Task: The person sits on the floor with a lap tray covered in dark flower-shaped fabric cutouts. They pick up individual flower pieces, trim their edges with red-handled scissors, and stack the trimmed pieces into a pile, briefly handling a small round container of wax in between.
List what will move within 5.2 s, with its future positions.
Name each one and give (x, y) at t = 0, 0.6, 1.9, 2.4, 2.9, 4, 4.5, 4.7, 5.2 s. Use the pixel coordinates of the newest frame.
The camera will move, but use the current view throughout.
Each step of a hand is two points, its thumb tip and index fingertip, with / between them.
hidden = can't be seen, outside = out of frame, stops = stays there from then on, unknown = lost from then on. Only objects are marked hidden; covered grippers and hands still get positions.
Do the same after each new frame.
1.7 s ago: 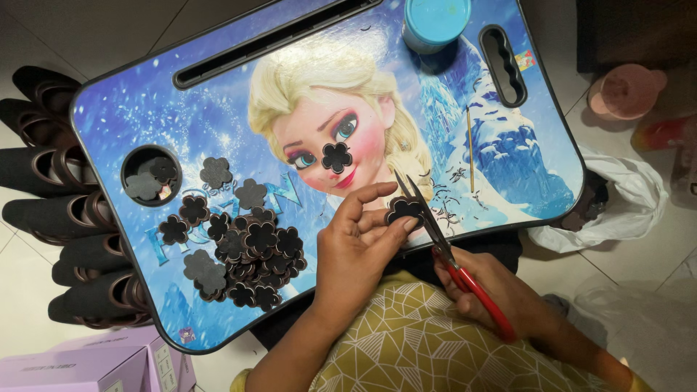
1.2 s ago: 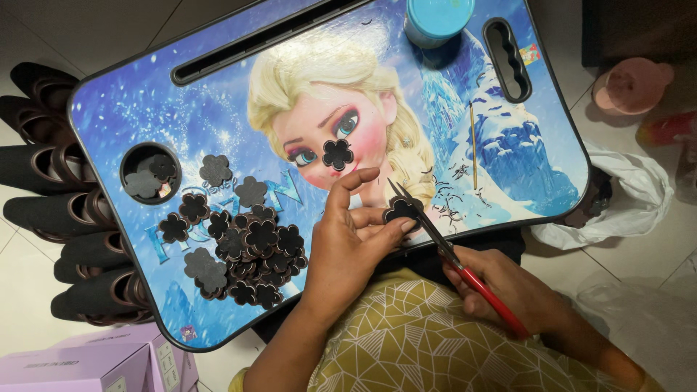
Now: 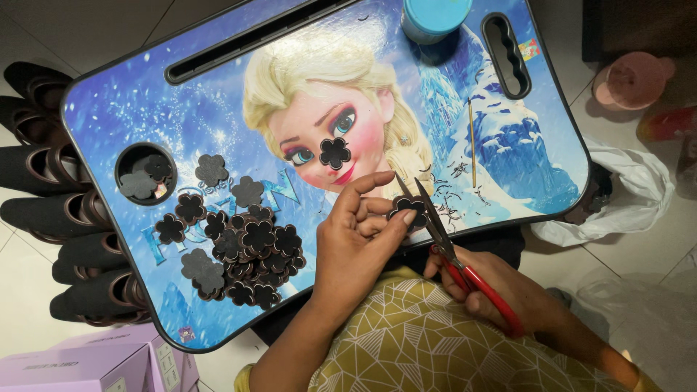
dark flower-shaped fabric cutout: (407, 211) (414, 216) (427, 226) (425, 231) (424, 232) (406, 226) (399, 222) (403, 223) (412, 231)
left hand: (409, 217)/(391, 175) (416, 224)/(395, 179) (433, 228)/(425, 202) (430, 233)/(425, 210) (431, 234)/(423, 211) (407, 229)/(400, 201) (405, 223)/(384, 188) (410, 227)/(388, 188) (421, 233)/(398, 187)
right hand: (473, 301)/(433, 274) (472, 298)/(433, 270) (477, 297)/(436, 273) (471, 304)/(441, 275) (475, 306)/(449, 281) (474, 306)/(461, 295) (469, 303)/(457, 296) (472, 301)/(441, 288) (473, 306)/(445, 288)

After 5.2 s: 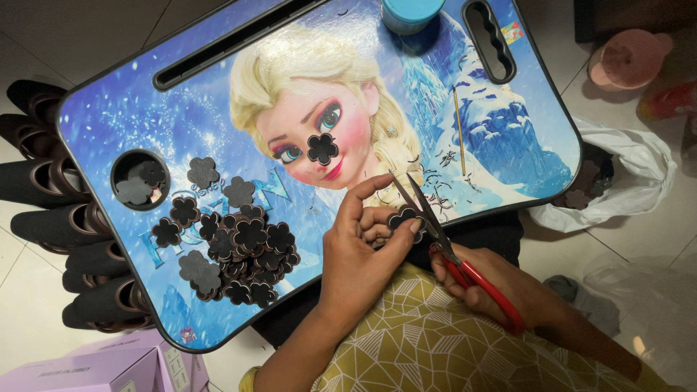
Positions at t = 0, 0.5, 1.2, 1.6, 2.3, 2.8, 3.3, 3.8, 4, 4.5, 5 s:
red-handled scissors: (454, 259) (453, 259) (450, 259) (451, 261) (443, 250) stops
dark flower-shaped fabric cutout: (406, 223) (401, 219) (395, 215) (394, 214) (413, 219) stops
left hand: (415, 224)/(390, 180) (407, 224)/(381, 176) (398, 219)/(368, 173) (395, 216)/(364, 172) (419, 222)/(405, 199) (421, 226)/(408, 205) (419, 227)/(405, 204) (416, 228)/(403, 207) (416, 231)/(404, 208) (419, 228)/(404, 209) (421, 227)/(406, 207)
right hand: (469, 295)/(444, 279) (471, 294)/(454, 286) (472, 296)/(463, 291) (473, 299)/(468, 290) (467, 285)/(431, 273) (468, 288)/(433, 273) (465, 286)/(443, 277) (469, 291)/(430, 271) (472, 294)/(434, 275) (467, 291)/(444, 279) (468, 290)/(446, 280)

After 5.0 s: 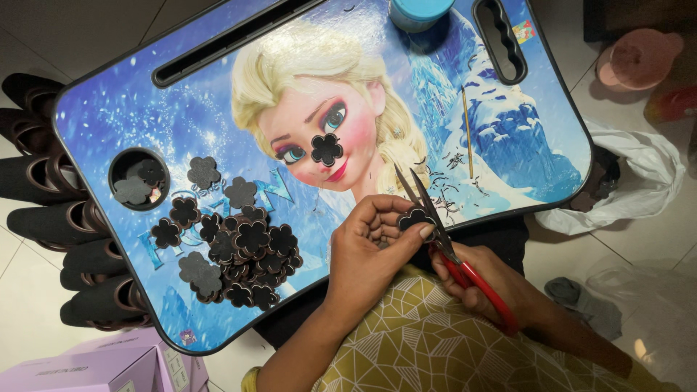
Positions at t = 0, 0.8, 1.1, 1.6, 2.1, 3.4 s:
dark flower-shaped fabric cutout: (416, 225) (406, 219) (409, 222) (413, 225) (408, 222) (400, 213)
left hand: (425, 229)/(410, 209) (410, 221)/(399, 200) (413, 223)/(403, 202) (418, 225)/(408, 204) (412, 225)/(399, 193) (407, 219)/(385, 180)
right hand: (473, 295)/(449, 282) (471, 294)/(452, 282) (470, 293)/(436, 275) (471, 294)/(446, 280) (475, 294)/(452, 284) (469, 291)/(439, 278)

